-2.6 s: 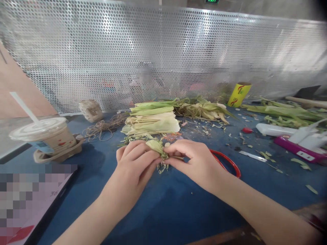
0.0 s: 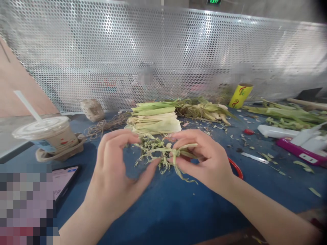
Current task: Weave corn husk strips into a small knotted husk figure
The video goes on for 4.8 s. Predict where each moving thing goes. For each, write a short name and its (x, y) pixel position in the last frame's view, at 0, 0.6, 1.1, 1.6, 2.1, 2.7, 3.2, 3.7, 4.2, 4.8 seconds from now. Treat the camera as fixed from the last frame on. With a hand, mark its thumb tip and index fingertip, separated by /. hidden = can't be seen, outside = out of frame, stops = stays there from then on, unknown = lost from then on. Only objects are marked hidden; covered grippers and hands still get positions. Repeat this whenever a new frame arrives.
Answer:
knotted corn husk figure: (170, 154) (170, 163) (167, 164) (168, 161) (163, 154) (163, 159) (162, 152) (162, 151) (167, 153) (162, 154)
left hand: (153, 162)/(147, 150) (161, 168)/(163, 176) (158, 165)/(156, 171) (166, 169)/(159, 181) (163, 166)/(163, 157) (167, 163)/(166, 170) (162, 161)/(155, 161) (157, 158)/(159, 160) (159, 161)/(157, 169) (159, 162)/(152, 162)
right hand: (174, 162)/(171, 146) (164, 169)/(167, 159) (162, 161)/(163, 165) (167, 161)/(169, 164) (171, 149)/(160, 151) (169, 151)/(159, 157) (170, 147)/(159, 153) (162, 159)/(154, 146) (164, 161)/(160, 156) (169, 149)/(163, 150)

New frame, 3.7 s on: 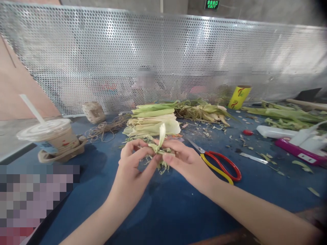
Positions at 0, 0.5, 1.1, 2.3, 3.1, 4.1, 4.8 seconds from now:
knotted corn husk figure: (160, 151) (165, 153) (161, 154) (165, 165) (166, 162) stops
left hand: (156, 157)/(158, 160) (158, 161)/(156, 169) (157, 162)/(151, 162) (157, 152)/(172, 164) unknown
right hand: (160, 158)/(153, 146) (163, 161)/(158, 155) (167, 149)/(162, 150) (165, 150)/(171, 158) (169, 144)/(173, 154) (164, 165)/(162, 158) (163, 169)/(168, 163)

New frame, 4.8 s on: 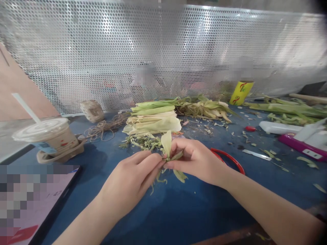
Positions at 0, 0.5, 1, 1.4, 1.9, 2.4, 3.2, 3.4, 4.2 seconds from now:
knotted corn husk figure: (168, 159) (173, 166) (163, 159) (164, 162) (164, 172) (165, 172) (170, 187) (171, 183) (172, 157)
left hand: (158, 164)/(160, 169) (163, 172)/(157, 189) (169, 162)/(166, 165) (170, 167)/(164, 177) (169, 172)/(167, 193) (177, 180)/(178, 178) (186, 209)/(180, 215) (185, 202)/(181, 208) (169, 164)/(174, 181)
right hand: (165, 169)/(170, 162) (169, 175)/(177, 169) (167, 160)/(168, 162) (168, 169)/(175, 171) (173, 171)/(180, 179) (166, 161)/(168, 164) (164, 182)/(172, 175) (165, 170)/(172, 168) (170, 150)/(171, 152)

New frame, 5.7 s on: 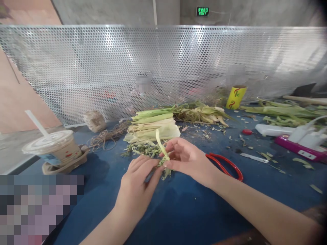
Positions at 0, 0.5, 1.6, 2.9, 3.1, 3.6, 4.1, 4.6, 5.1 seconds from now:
knotted corn husk figure: (165, 161) (164, 160) (164, 166) (161, 161) (163, 159) (162, 161) (160, 165) (159, 166) (163, 157)
left hand: (160, 167)/(161, 171) (165, 170)/(166, 173) (168, 167)/(170, 166) (158, 158)/(158, 155) (160, 164)/(160, 157) (156, 163)/(158, 167) (156, 166)/(156, 179) (155, 167)/(154, 181) (165, 168)/(163, 167)
right hand: (165, 164)/(168, 153) (166, 166)/(166, 158) (165, 164)/(159, 160) (161, 163)/(160, 151) (163, 163)/(163, 159) (164, 166)/(165, 163) (161, 171)/(163, 169) (159, 174)/(157, 175) (165, 161)/(159, 159)

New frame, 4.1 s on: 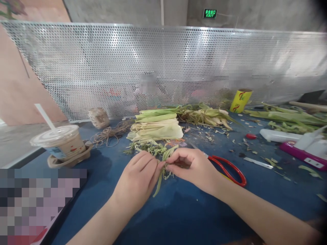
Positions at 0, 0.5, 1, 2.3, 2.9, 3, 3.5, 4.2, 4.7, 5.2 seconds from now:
knotted corn husk figure: (165, 163) (163, 164) (167, 156) (169, 160) (171, 162) (169, 162) (166, 166) (166, 169) (164, 172) (168, 164)
left hand: (160, 164)/(160, 178) (159, 165)/(158, 179) (170, 167)/(167, 166) (169, 170)/(171, 177) (168, 171)/(170, 173) (166, 168)/(167, 170) (164, 169)/(166, 155) (171, 173)/(171, 171) (171, 176)/(167, 173) (166, 165)/(169, 160)
right hand: (165, 170)/(167, 168) (164, 172)/(161, 174) (169, 160)/(163, 158) (173, 165)/(176, 170) (174, 159)/(181, 168) (173, 162)/(179, 169) (171, 166)/(175, 172) (171, 167)/(182, 172) (172, 165)/(183, 172) (168, 174)/(165, 177)

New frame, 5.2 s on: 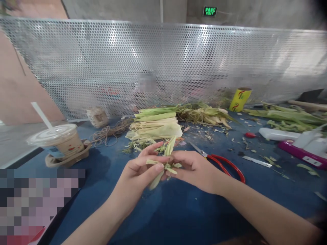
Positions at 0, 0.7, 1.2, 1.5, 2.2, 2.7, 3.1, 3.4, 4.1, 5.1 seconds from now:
knotted corn husk figure: (167, 163) (167, 160) (164, 163) (163, 163) (166, 157) (166, 158) (166, 163) (166, 166) (159, 157) (163, 155)
left hand: (164, 164)/(168, 159) (159, 164)/(161, 168) (161, 158)/(158, 160) (159, 157)/(156, 158) (153, 153)/(152, 142) (148, 153)/(153, 157) (151, 164)/(165, 157) (154, 166)/(174, 158) (158, 157)/(163, 155) (160, 156)/(153, 150)
right hand: (166, 173)/(163, 176) (161, 177)/(157, 176) (162, 173)/(157, 181) (162, 172)/(160, 179) (167, 158)/(156, 162) (169, 162)/(164, 170) (165, 162)/(160, 172) (163, 163)/(161, 177) (163, 166)/(154, 167) (167, 157)/(164, 159)

